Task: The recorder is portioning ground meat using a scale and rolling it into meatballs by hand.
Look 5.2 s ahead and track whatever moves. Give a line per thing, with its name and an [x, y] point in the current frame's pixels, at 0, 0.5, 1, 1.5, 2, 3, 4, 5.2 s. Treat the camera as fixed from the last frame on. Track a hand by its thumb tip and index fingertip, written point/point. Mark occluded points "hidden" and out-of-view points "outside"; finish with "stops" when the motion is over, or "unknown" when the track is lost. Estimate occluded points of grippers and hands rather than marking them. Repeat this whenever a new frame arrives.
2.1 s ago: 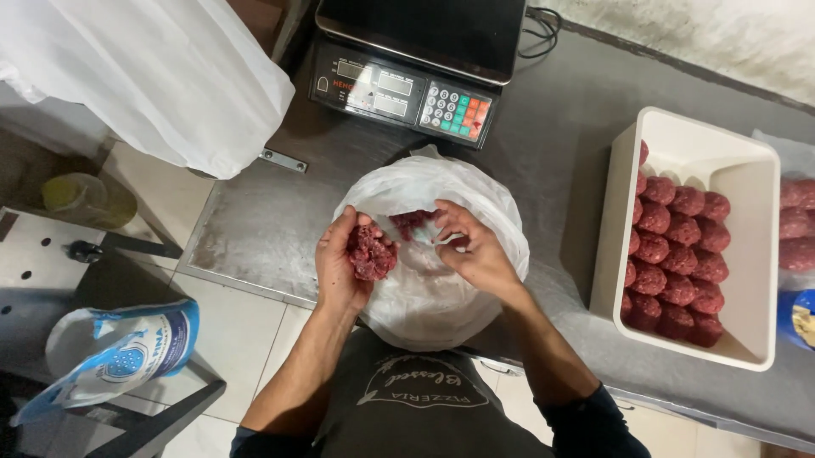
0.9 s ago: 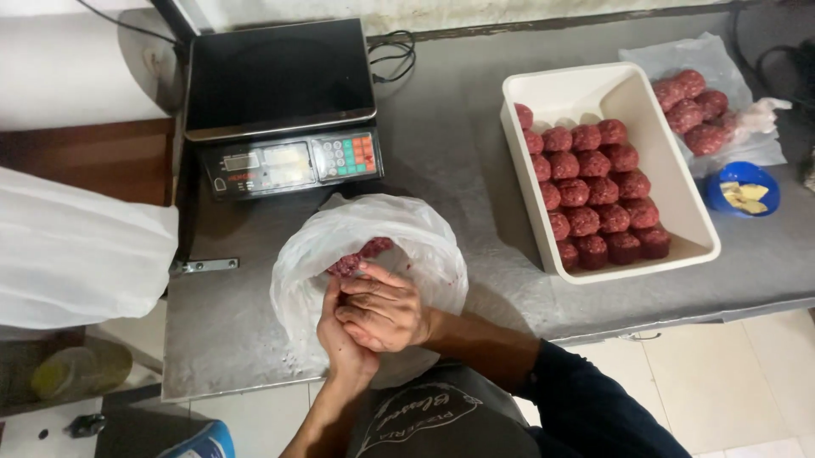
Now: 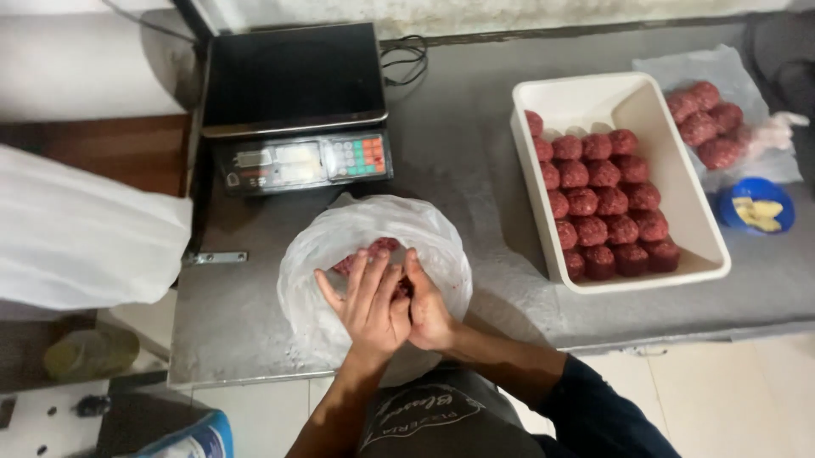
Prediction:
ground meat ball: [400, 288] [329, 111] [315, 95] [315, 95] [315, 95] hidden hidden hidden
left hand: [403, 290]/[400, 265] [339, 340]/[309, 298] [322, 324]/[310, 301] [332, 273]/[311, 251] [330, 323]/[328, 307] [330, 274]/[380, 279] [618, 395]/[675, 405] outside
right hand: [414, 257]/[375, 255] [326, 71]/[323, 91] [367, 150]/[348, 136] [371, 289]/[359, 263] [351, 148]/[347, 139] [314, 368]/[325, 320] [605, 457]/[601, 410] outside

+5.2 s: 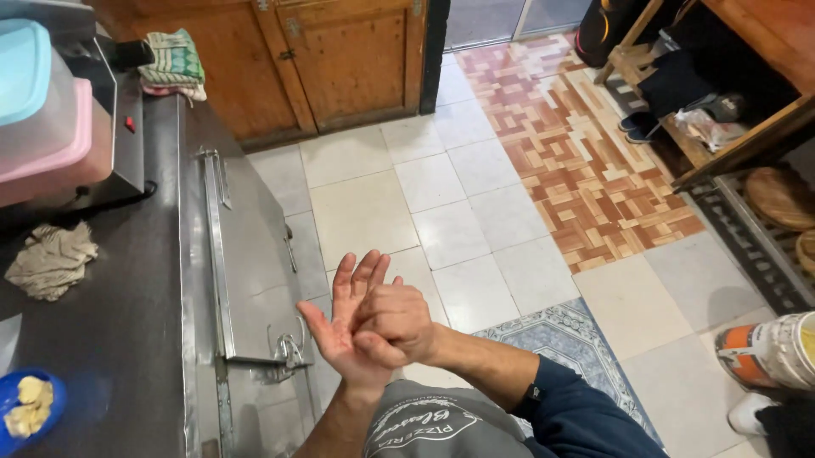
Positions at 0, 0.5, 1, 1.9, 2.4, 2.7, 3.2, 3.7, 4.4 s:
ground meat ball: hidden hidden hidden hidden hidden hidden [325, 413] outside outside
left hand: [300, 311]/[353, 256] [356, 197]/[428, 168] [408, 170]/[461, 144] [430, 135]/[470, 109] [390, 200]/[432, 161] [332, 292]/[370, 231] [253, 420]/[291, 348] [314, 420]/[350, 338] outside
right hand: [360, 334]/[363, 343] [412, 236]/[416, 244] [477, 173]/[474, 177] [503, 126]/[477, 122] [488, 197]/[460, 199] [414, 271]/[406, 277] [340, 433]/[297, 398] outside/[389, 446] outside

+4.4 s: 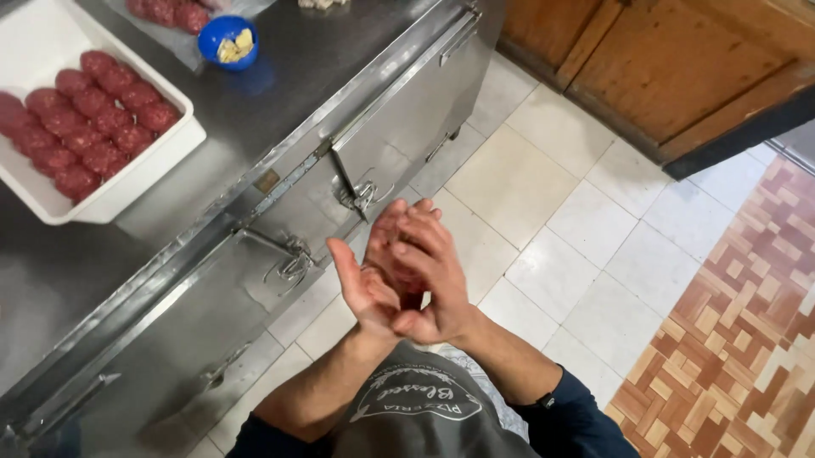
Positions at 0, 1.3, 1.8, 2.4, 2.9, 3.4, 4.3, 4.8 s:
ground meat ball: [406, 280] [48, 388] [64, 367] [28, 419] hidden hidden [97, 397] [124, 366]
left hand: [329, 244]/[399, 200] outside/[25, 306] outside/[51, 310] outside/[72, 307] outside outside/[11, 364] [104, 365]/[130, 342] [70, 341]/[106, 320]
right hand: [393, 330]/[389, 244] [76, 396]/[71, 338] [66, 385]/[53, 335] outside outside outside [96, 431]/[19, 426] [110, 360]/[101, 284]

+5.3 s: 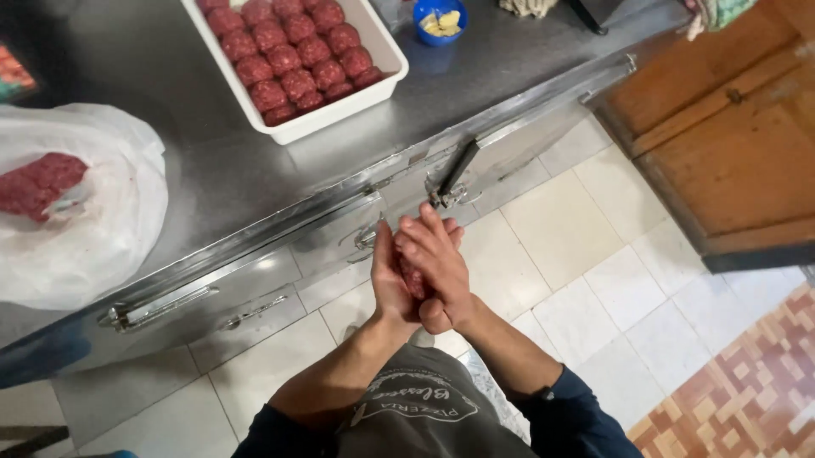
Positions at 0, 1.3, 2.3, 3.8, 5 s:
ground meat ball: [414, 275] [600, 252] [687, 263] [505, 301] [403, 266]
left hand: [378, 223]/[424, 215] [624, 275]/[619, 231] [665, 291]/[672, 187] [445, 246]/[497, 246] [363, 216]/[416, 219]
right hand: [432, 312]/[403, 244] [644, 214]/[579, 187] [708, 228]/[642, 206] [541, 346]/[505, 269] [409, 279]/[387, 259]

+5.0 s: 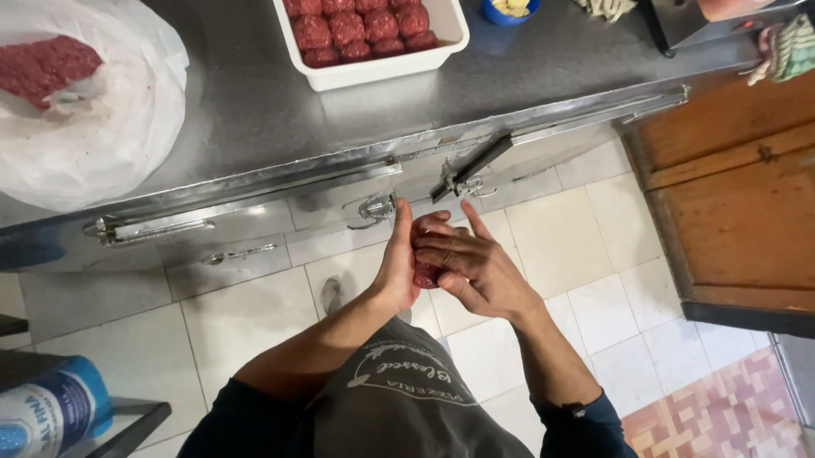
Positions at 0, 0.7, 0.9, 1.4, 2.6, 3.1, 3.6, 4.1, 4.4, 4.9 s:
ground meat ball: [428, 265] [411, 251] [419, 251] [434, 251] [439, 257] [412, 256] [385, 230] [329, 208] [322, 210] [332, 209]
left hand: [394, 202]/[446, 214] [365, 190]/[427, 202] [377, 191]/[434, 208] [406, 202]/[447, 219] [396, 261]/[468, 230] [355, 277]/[433, 223] [308, 272]/[375, 183] [226, 182]/[305, 154] [221, 172]/[304, 144] [259, 153]/[329, 149]
right hand: [439, 285]/[414, 256] [447, 295]/[439, 224] [416, 311]/[444, 231] [454, 279]/[468, 207] [510, 224]/[456, 185] [477, 211]/[421, 174] [435, 201]/[383, 188] [375, 225]/[374, 141] [320, 240]/[289, 146] [311, 234]/[286, 156]

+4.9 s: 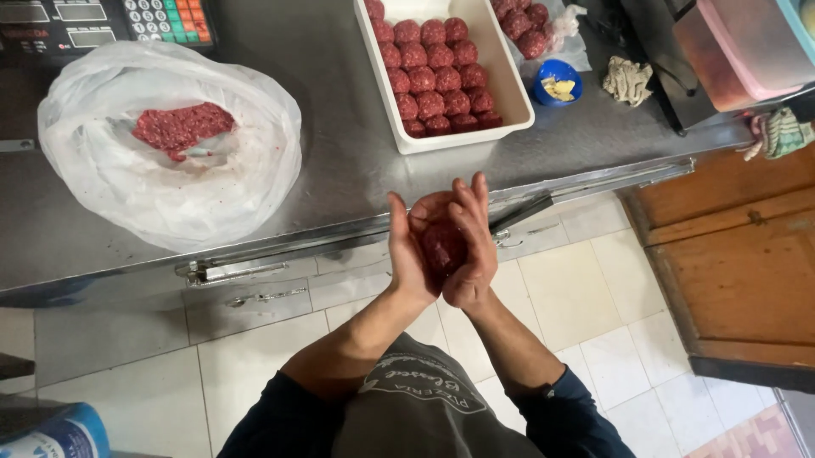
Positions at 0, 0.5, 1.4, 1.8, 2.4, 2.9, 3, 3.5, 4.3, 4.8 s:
ground meat ball: [443, 248] [436, 236] outside [384, 21] stops
white plastic bag of ground meat: [171, 144] [171, 144] [171, 144] [171, 144] [171, 144] [176, 158] [179, 158] [199, 168] stops
small clump of ground meat: hidden hidden hidden hidden hidden hidden hidden hidden [178, 184] [202, 181]
left hand: [389, 194]/[450, 194] [399, 191]/[442, 204] [295, 183]/[283, 163] [203, 222]/[179, 204] [169, 146]/[113, 80] [151, 126]/[155, 118] [156, 141]/[155, 132] [158, 160]/[157, 145] [150, 168]/[139, 151] [142, 168]/[142, 153]
right hand: [475, 274]/[447, 201] [496, 246]/[468, 185] outside outside [222, 178]/[195, 166] [196, 189]/[188, 138] [202, 197]/[186, 137] [171, 194]/[149, 160] [186, 196]/[157, 186] [199, 185]/[178, 168]

